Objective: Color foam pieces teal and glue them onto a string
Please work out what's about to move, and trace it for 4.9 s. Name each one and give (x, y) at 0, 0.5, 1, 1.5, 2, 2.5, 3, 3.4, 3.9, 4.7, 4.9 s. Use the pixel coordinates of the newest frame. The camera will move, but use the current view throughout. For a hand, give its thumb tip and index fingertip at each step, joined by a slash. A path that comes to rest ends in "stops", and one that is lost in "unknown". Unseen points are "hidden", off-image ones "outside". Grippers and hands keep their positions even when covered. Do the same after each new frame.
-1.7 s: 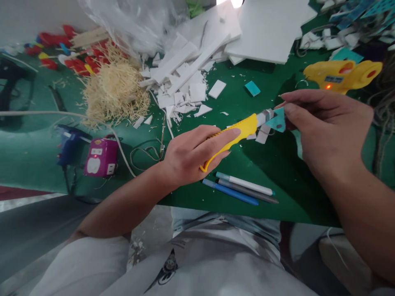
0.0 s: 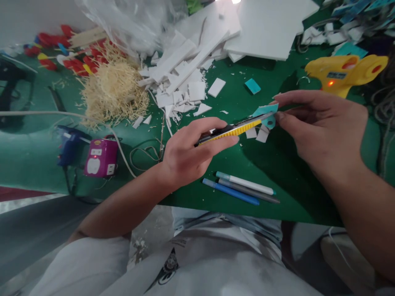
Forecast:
teal and white foam model piece: (267, 115) (267, 117) (263, 119) (264, 120) (262, 121) (264, 119) (263, 120) stops
left hand: (215, 140)/(234, 141) (215, 140)/(227, 127) (212, 135)/(226, 132) (222, 142)/(222, 126) (213, 135)/(221, 127) (214, 136)/(219, 122) (215, 137)/(221, 123) (216, 138)/(223, 127) (221, 142)/(223, 129) (219, 142)/(224, 130) (214, 139)/(226, 137)
right hand: (273, 116)/(272, 99) (272, 117)/(270, 101) (269, 119)/(266, 106) (272, 118)/(266, 106) (267, 122)/(261, 109) (273, 117)/(266, 106) (271, 118)/(265, 107) stops

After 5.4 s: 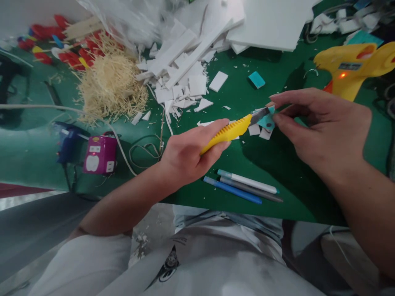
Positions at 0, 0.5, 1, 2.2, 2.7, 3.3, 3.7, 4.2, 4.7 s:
left hand: (224, 139)/(225, 122) (211, 135)/(230, 130) (223, 144)/(233, 130) (215, 141)/(232, 130) (210, 138)/(233, 130) (210, 137)/(227, 132) (221, 146)/(233, 128) (215, 142)/(233, 130) (220, 143)/(230, 128)

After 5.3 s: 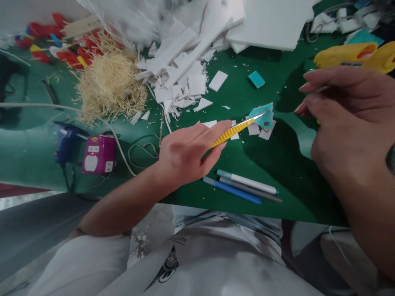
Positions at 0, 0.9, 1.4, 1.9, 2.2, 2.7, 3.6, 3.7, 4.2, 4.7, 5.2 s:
teal and white foam model piece: (263, 116) (263, 116) (263, 116) (261, 117) (263, 116) (271, 111) (275, 106) (273, 104) (272, 108) (269, 117) (267, 117)
left hand: (219, 139)/(228, 125) (218, 139)/(229, 125) (218, 139)/(228, 125) (218, 139)/(227, 124) (218, 139)/(229, 124) (221, 144)/(234, 132) (223, 144)/(234, 131) (223, 144)/(233, 130) stops
right hand: (304, 95)/(300, 76) (289, 96)/(303, 80) (307, 84)/(306, 81) (310, 96)/(345, 38) (269, 119)/(280, 96) (276, 116)/(272, 99) (282, 111)/(281, 105) (277, 114)/(280, 104) (272, 115)/(272, 103) (277, 116)/(270, 107) (276, 114)/(271, 106)

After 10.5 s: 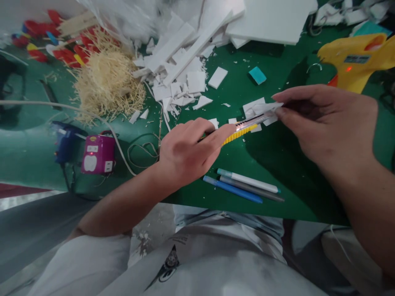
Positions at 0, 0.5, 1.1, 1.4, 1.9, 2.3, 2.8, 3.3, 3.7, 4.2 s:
left hand: (215, 137)/(228, 129) (215, 137)/(231, 129) (212, 134)/(229, 130) (214, 134)/(230, 129) (216, 139)/(229, 125) (214, 136)/(229, 127) (222, 143)/(228, 124) (219, 137)/(225, 122) stops
right hand: (276, 108)/(271, 101) (277, 109)/(271, 100) (273, 112)/(268, 103) (273, 112)/(268, 104) (269, 111)/(270, 103) (267, 111)/(266, 107) (269, 114)/(265, 106) (269, 114)/(270, 102) (268, 116)/(268, 103) (272, 113)/(270, 108)

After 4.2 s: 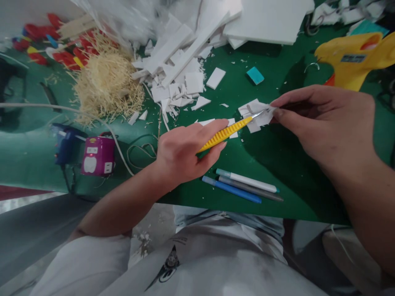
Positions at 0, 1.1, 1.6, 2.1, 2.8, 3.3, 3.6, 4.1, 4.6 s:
right hand: (269, 113)/(268, 108) (265, 118)/(265, 102) (261, 117)/(267, 99) (265, 115)/(265, 102) (267, 110)/(266, 103) (267, 112)/(267, 102) (266, 114)/(267, 100) (264, 115)/(268, 99) (265, 113)/(264, 104)

